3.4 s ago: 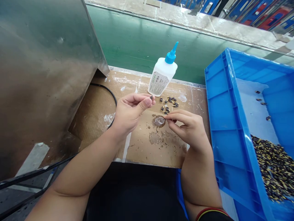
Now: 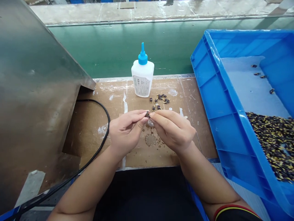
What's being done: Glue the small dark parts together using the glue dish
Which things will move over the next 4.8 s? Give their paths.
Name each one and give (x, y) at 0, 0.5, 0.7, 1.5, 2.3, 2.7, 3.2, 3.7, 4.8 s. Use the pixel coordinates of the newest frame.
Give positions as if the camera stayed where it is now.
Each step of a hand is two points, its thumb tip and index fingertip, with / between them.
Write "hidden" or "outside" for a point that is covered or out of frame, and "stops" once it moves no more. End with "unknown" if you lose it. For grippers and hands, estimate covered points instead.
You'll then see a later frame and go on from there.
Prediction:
dark brown plastic body part: (147, 114) (147, 115) (147, 115) (146, 115) (151, 120) (152, 121) (151, 122) (151, 122) (152, 116)
small dark part with yellow tip: (149, 115) (149, 115) (149, 115) (148, 115) (151, 126) (152, 127) (150, 127) (151, 127) (153, 111)
right hand: (155, 121)/(150, 118) (154, 118)/(149, 116) (155, 117)/(149, 116) (153, 119)/(147, 118) (156, 118)/(154, 120) (156, 119)/(156, 124) (155, 120)/(156, 125) stops

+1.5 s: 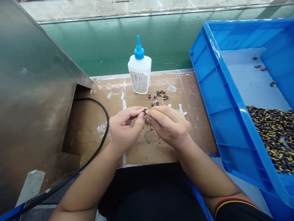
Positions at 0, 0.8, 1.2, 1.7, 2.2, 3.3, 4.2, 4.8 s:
dark brown plastic body part: (144, 111) (149, 116) (150, 118) (149, 118) (149, 118) (150, 113) (149, 114) (149, 117)
small dark part with yellow tip: (146, 111) (149, 122) (150, 123) (148, 124) (149, 124) (151, 107) (150, 109) (149, 110)
left hand: (144, 114)/(146, 113) (146, 116)/(150, 114) (146, 117)/(151, 116) (145, 117)/(148, 119) (145, 117)/(147, 119) (147, 117)/(150, 115) (145, 119)/(149, 117) (150, 122)/(146, 118)
right hand: (151, 115)/(145, 114) (154, 114)/(152, 117) (154, 115)/(154, 120) (154, 116)/(154, 122) (153, 116)/(154, 121) (151, 114)/(153, 123) (151, 121)/(151, 120) (151, 119)/(150, 121)

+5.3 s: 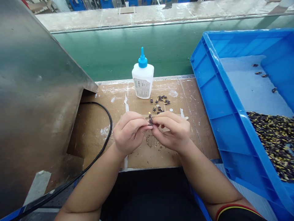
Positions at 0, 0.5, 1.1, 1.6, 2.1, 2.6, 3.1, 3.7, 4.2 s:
dark brown plastic body part: (151, 121) (154, 120) (147, 117) (138, 123) (137, 118) (140, 120) (148, 125) (147, 120) (147, 117)
small dark part with yellow tip: (150, 115) (158, 115) (149, 117) (134, 127) (132, 118) (135, 121) (147, 131) (143, 116) (152, 116)
left hand: (152, 126)/(148, 125) (154, 125)/(149, 123) (147, 121)/(147, 120) (136, 120)/(142, 125) (140, 115)/(142, 126) (141, 117)/(145, 126) (145, 123)/(152, 122) (148, 116)/(142, 129) (142, 116)/(143, 124)
right hand: (153, 123)/(151, 125) (155, 117)/(153, 115) (153, 122)/(151, 120) (146, 138)/(151, 130) (148, 126)/(149, 124) (151, 124)/(150, 119) (153, 123)/(150, 123) (151, 123)/(147, 120) (151, 118)/(148, 116)

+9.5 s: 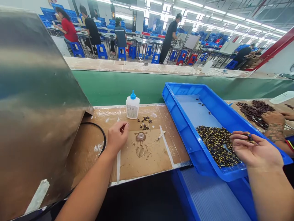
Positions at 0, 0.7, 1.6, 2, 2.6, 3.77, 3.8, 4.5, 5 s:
handful of black and yellow parts: (249, 138) (152, 159) (153, 159) (155, 160) (153, 157) (179, 102) (179, 103) (174, 108) (173, 106)
right hand: (246, 136)/(252, 133) (163, 146)/(145, 141) (158, 166)/(147, 141) (161, 158)/(147, 142) (153, 159)/(148, 141) (179, 98)/(184, 95) (178, 99)/(183, 95) (173, 101)/(173, 98) (173, 97)/(171, 95)

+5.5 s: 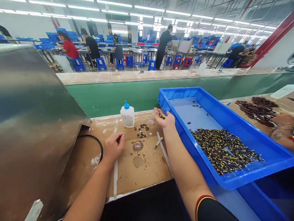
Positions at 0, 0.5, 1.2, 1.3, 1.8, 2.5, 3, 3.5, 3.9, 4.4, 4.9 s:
white glue bottle with blue nozzle: (128, 116) (128, 116) (128, 116) (128, 116) (128, 116) (128, 116) (128, 116) (137, 113) (163, 162) (164, 168) (164, 167)
handful of black and yellow parts: (161, 116) (156, 117) (144, 127) (144, 127) (144, 128) (146, 127) (150, 130) stops
small cluster of black and yellow parts: (142, 130) (142, 130) (142, 130) (142, 130) (140, 129) (144, 128) (148, 132) stops
left hand: (123, 135)/(125, 136) (123, 136)/(125, 136) (125, 137)/(126, 138) (125, 136)/(126, 138) (125, 136)/(127, 137) (125, 136)/(126, 137) (118, 168)/(123, 165) (108, 179)/(111, 176) (109, 181)/(113, 179) stops
right hand: (166, 113)/(161, 107) (164, 110)/(154, 105) (140, 125)/(142, 127) (140, 126)/(141, 128) (139, 130)/(139, 126) (142, 130)/(142, 127) (144, 125)/(144, 121) (133, 118)/(138, 107) (158, 162)/(156, 146) (156, 165)/(154, 152) (156, 164)/(155, 151)

